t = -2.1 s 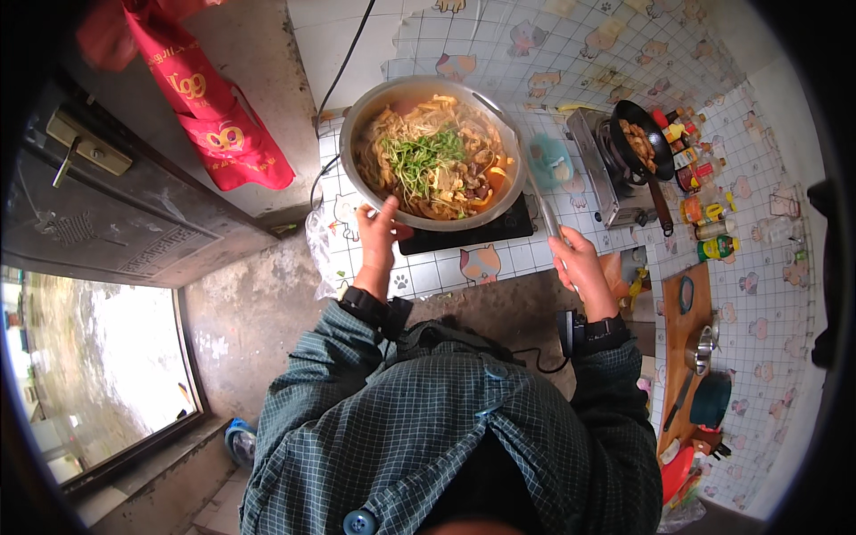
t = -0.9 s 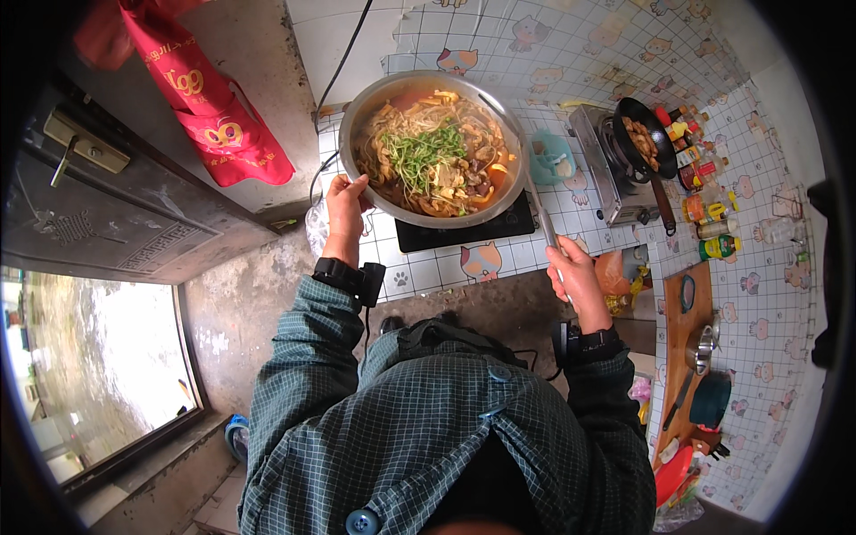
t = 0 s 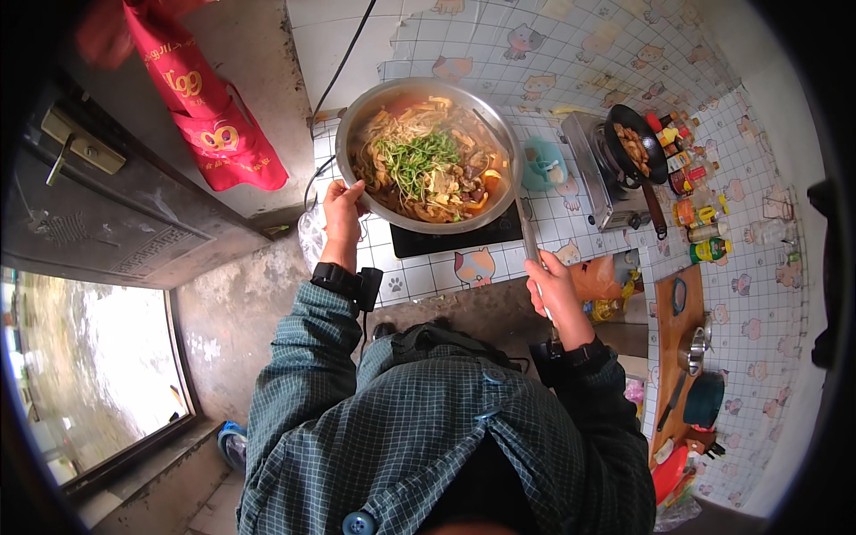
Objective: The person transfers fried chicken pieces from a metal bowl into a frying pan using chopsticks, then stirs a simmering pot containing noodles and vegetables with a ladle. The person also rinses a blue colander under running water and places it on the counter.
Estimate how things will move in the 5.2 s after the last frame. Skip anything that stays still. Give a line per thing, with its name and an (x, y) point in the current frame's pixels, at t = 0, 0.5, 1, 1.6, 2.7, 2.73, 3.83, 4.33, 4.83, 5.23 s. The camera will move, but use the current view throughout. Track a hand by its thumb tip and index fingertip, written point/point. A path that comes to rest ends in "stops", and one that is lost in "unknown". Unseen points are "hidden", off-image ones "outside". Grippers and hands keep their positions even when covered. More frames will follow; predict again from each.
large steel pot of noodles and vegetables: (429, 155) (428, 155) (428, 154) (429, 154) (444, 164) (444, 164) (447, 163) (447, 165) stops
long-handled metal ladle: (519, 207) (524, 209) (503, 173) (504, 174) (528, 207) (530, 206) (540, 205) (538, 207) (496, 177) (518, 202)
left hand: (360, 181)/(355, 186) (384, 200)/(377, 204) (426, 217)/(413, 215) (427, 219)/(415, 207) (366, 163)/(361, 166) (367, 168)/(362, 175) (378, 192)/(379, 184) (421, 220)/(418, 220) (422, 224)/(404, 209) (371, 190)/(371, 179)
right hand: (527, 261)/(523, 259) (535, 261)/(535, 268) (509, 206)/(508, 201) (510, 206)/(510, 198) (534, 246)/(540, 231) (536, 246)/(541, 231) (546, 249)/(549, 232) (544, 249)/(546, 233) (519, 228)/(523, 204) (538, 260)/(541, 240)

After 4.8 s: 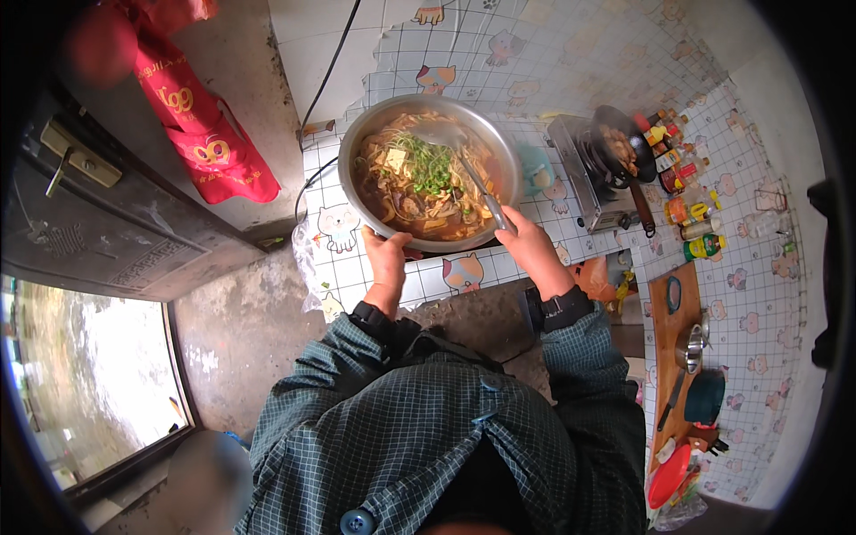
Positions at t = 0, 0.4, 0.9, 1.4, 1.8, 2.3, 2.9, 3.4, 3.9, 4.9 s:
long-handled metal ladle: (477, 183) (500, 207) (498, 202) (438, 228) (470, 192) (462, 217) (474, 209) (494, 205) (508, 220) (517, 232)
left hand: (406, 232)/(388, 218) (356, 200)/(356, 189) (357, 189)/(355, 190) (387, 218)/(384, 218) (395, 224)/(393, 224) (378, 213)/(374, 216) (374, 214)/(372, 210) (384, 214)/(375, 201) (358, 198)/(359, 173) (416, 240)/(416, 230)
right hand: (501, 232)/(505, 209) (522, 263)/(525, 243) (518, 257)/(524, 234) (468, 286)/(469, 257) (487, 249)/(494, 224) (496, 281)/(501, 253) (510, 281)/(514, 252) (518, 267)/(524, 243) (531, 279)/(537, 256) (534, 297)/(544, 272)

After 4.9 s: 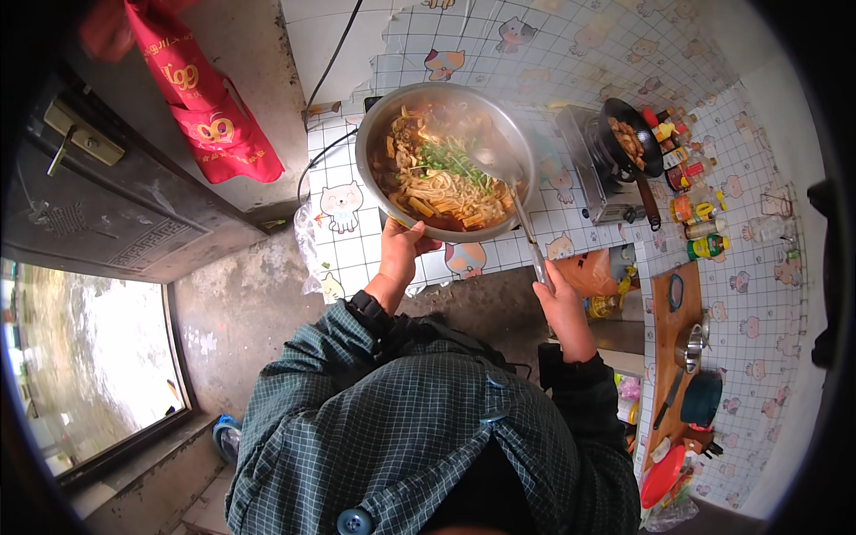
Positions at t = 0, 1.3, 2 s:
long-handled metal ladle: (523, 218) (456, 183) (462, 194)
right hand: (538, 284)/(548, 260) (485, 244)/(498, 236) (529, 211)/(528, 213)

